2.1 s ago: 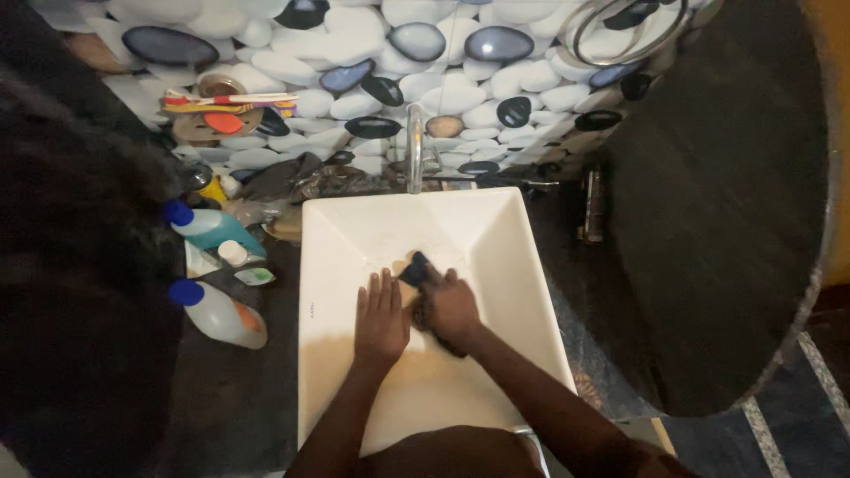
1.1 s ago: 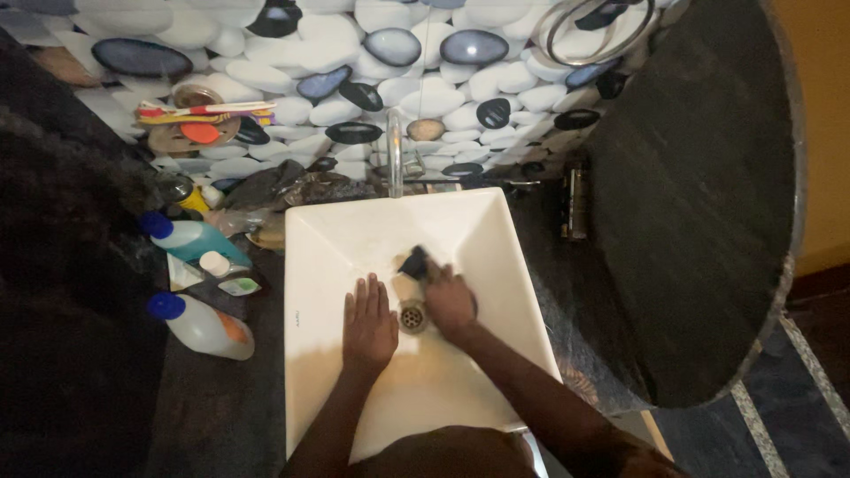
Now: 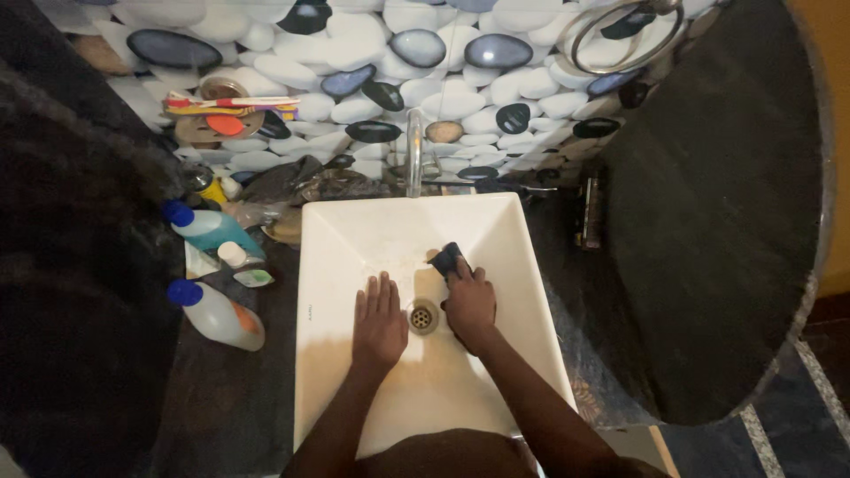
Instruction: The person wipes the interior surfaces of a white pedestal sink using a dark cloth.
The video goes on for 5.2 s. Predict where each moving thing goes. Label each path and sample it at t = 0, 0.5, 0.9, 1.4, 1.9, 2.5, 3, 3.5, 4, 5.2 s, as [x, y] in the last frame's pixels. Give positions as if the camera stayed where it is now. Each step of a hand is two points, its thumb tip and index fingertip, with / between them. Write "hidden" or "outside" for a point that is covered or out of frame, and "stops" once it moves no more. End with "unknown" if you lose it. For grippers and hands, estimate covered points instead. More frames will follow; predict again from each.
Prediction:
dark cloth: [450, 270] [416, 302] [388, 305] [396, 305] [402, 305] [399, 306] [403, 306] [391, 304] [389, 304] [428, 308]
left hand: [402, 314]/[389, 281] [428, 313]/[413, 273] [387, 304]/[377, 276] [400, 312]/[388, 287] [404, 307]/[394, 280] [398, 312]/[387, 278] [403, 307]/[389, 276] [392, 307]/[377, 277] [391, 300]/[377, 273] [425, 294]/[423, 260]
right hand: [447, 303]/[451, 279] [438, 277]/[431, 265] [452, 301]/[446, 276] [452, 298]/[447, 274] [445, 303]/[446, 271] stops

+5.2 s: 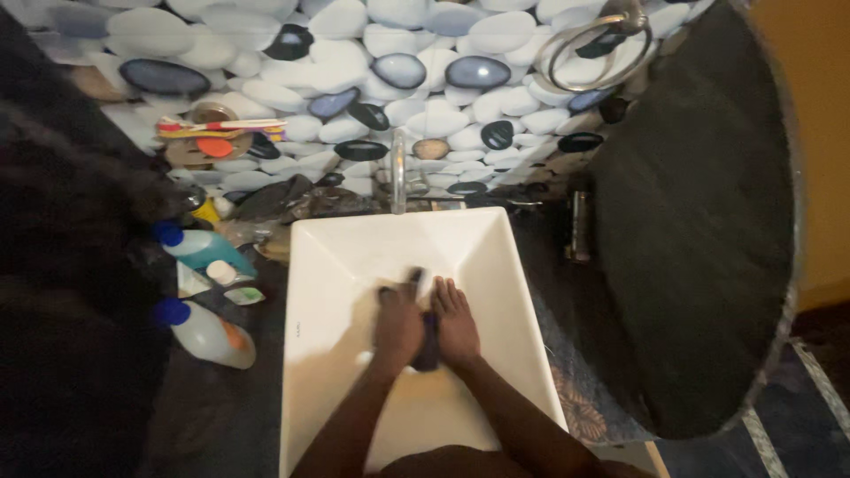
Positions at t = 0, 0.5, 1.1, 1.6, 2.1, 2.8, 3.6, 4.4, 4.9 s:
dark cloth: [418, 321] [398, 321] [441, 298] [448, 299] [452, 302] [423, 306] [435, 308] [417, 300] [432, 295]
left hand: [415, 308]/[413, 274] [381, 290]/[364, 265] [378, 326]/[375, 295] stops
right hand: [435, 316]/[434, 285] [394, 337]/[395, 296] [427, 311]/[435, 281] [439, 309]/[429, 285] [440, 315]/[434, 289] [413, 319]/[416, 295] [430, 320]/[421, 300] [410, 317]/[401, 291] [414, 317]/[422, 292]

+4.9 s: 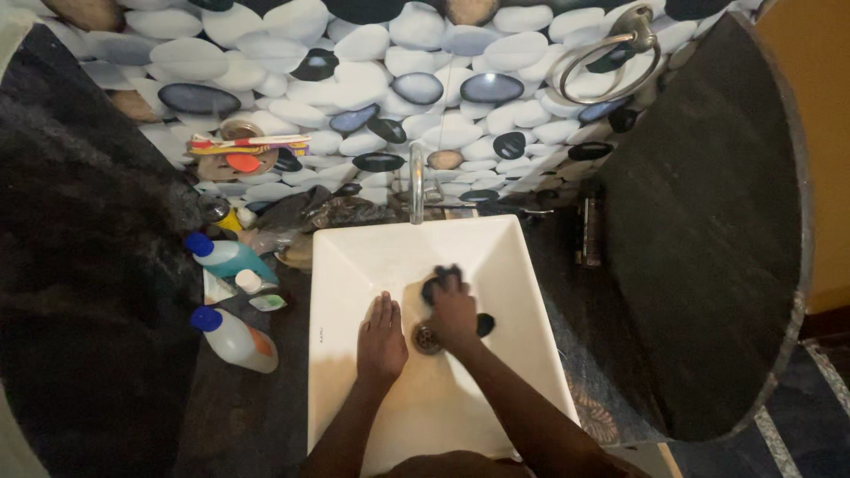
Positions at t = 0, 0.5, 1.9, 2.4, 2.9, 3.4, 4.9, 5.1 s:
dark cloth: [448, 297] [462, 294] [435, 301] [398, 297] [385, 301] [393, 297] [406, 296] [429, 295]
left hand: [396, 333]/[391, 303] [392, 329]/[388, 300] [454, 333]/[447, 290] [414, 316]/[400, 290] [395, 319]/[385, 300] [410, 317]/[395, 292] [413, 328]/[406, 296] [436, 322]/[432, 293]
right hand: [430, 319]/[438, 295] [458, 314]/[451, 289] [465, 303]/[456, 274] [469, 313]/[463, 290] [474, 324]/[452, 302] [474, 326]/[449, 306] stops

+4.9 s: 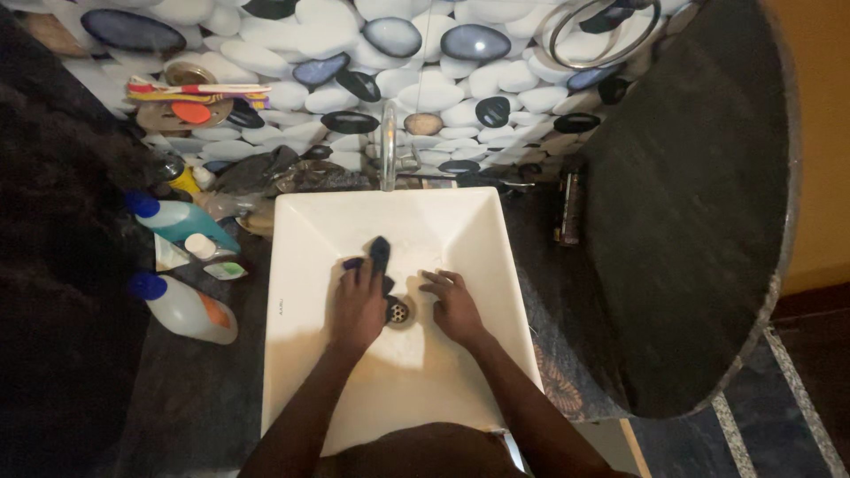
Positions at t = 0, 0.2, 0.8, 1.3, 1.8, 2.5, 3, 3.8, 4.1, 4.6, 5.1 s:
dark cloth: [375, 272] [399, 273] [399, 272] [408, 278] [416, 255] [425, 255] [430, 252] [393, 274] [400, 264] [399, 264] [413, 253]
left hand: [382, 305]/[375, 273] [406, 300]/[402, 270] [410, 303]/[395, 267] [418, 280]/[410, 242] [396, 286]/[370, 247] [376, 289]/[369, 249] [374, 288]/[368, 252] [370, 293]/[362, 258] stops
right hand: [444, 308]/[423, 288] [446, 308]/[422, 287] [444, 305]/[421, 289] [413, 303]/[419, 261] [408, 293]/[416, 257] [438, 291]/[437, 270] [435, 288]/[435, 270] [394, 313]/[394, 286] [398, 300]/[398, 278] [406, 300]/[404, 276] [418, 297]/[423, 272]

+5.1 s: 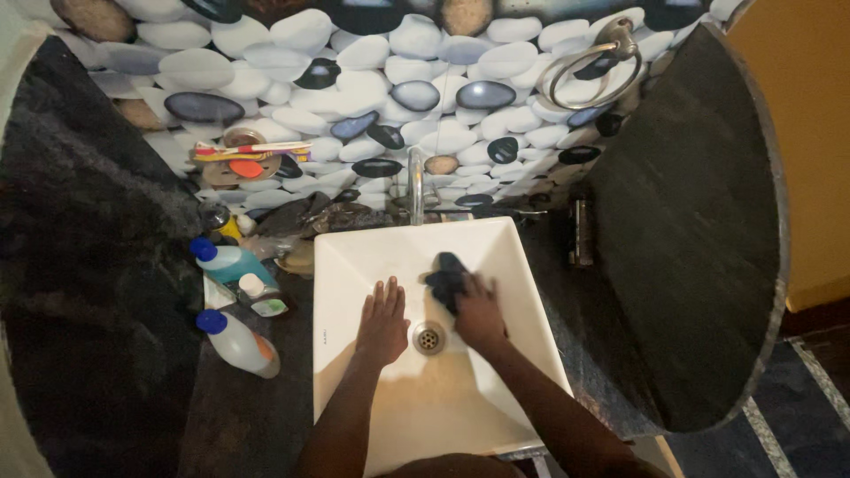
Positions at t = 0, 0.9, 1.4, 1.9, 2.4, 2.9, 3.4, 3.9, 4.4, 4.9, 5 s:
dark cloth: [450, 283] [432, 293] [426, 310] [416, 317] [435, 308] [453, 292] [431, 319] [401, 315] [404, 316] [407, 318] [399, 317]
left hand: [408, 323]/[399, 289] [410, 324]/[400, 290] [407, 323]/[398, 289] [401, 342]/[390, 311] [407, 326]/[400, 292] [413, 324]/[405, 289] [438, 304]/[429, 283] [409, 326]/[388, 296] [408, 320]/[393, 293] [413, 317]/[399, 289] [403, 323]/[388, 298]
right hand: [459, 325]/[461, 301] [444, 318]/[444, 309] [431, 338]/[437, 312] [426, 348]/[424, 325] [453, 331]/[451, 320] [463, 320]/[460, 306] [428, 318]/[426, 297] [478, 305]/[473, 302] stops

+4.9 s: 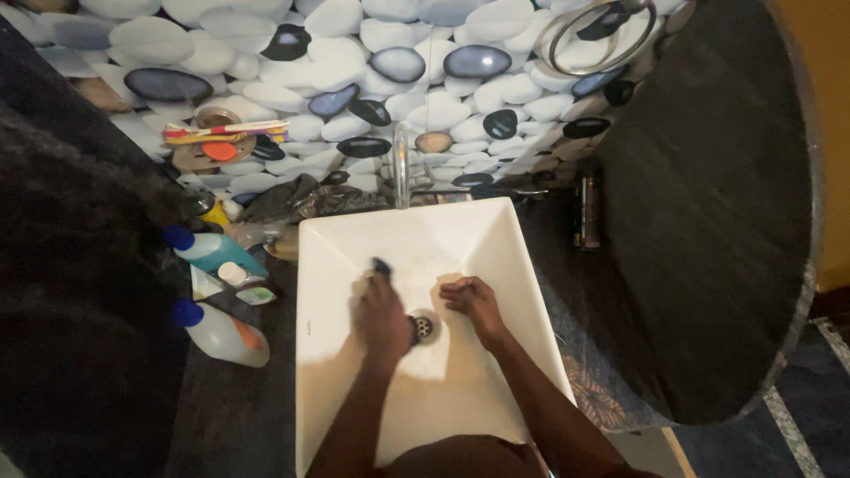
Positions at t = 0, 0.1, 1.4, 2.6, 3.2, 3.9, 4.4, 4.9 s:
dark cloth: [389, 303] [381, 301] [427, 306] [421, 301] [403, 308] [412, 287] [406, 288] [416, 284]
left hand: [396, 302]/[381, 273] [385, 308]/[371, 283] [439, 319]/[438, 291] [432, 308]/[427, 280] [387, 283]/[392, 269] [384, 318]/[382, 293] [380, 320]/[382, 290] [382, 326]/[380, 293]
right hand: [458, 287]/[455, 286] [459, 292]/[455, 286] [454, 292]/[455, 288] [456, 294]/[455, 287] [402, 335]/[396, 283] [408, 315]/[404, 278] [406, 315]/[402, 282] [410, 312]/[412, 279]

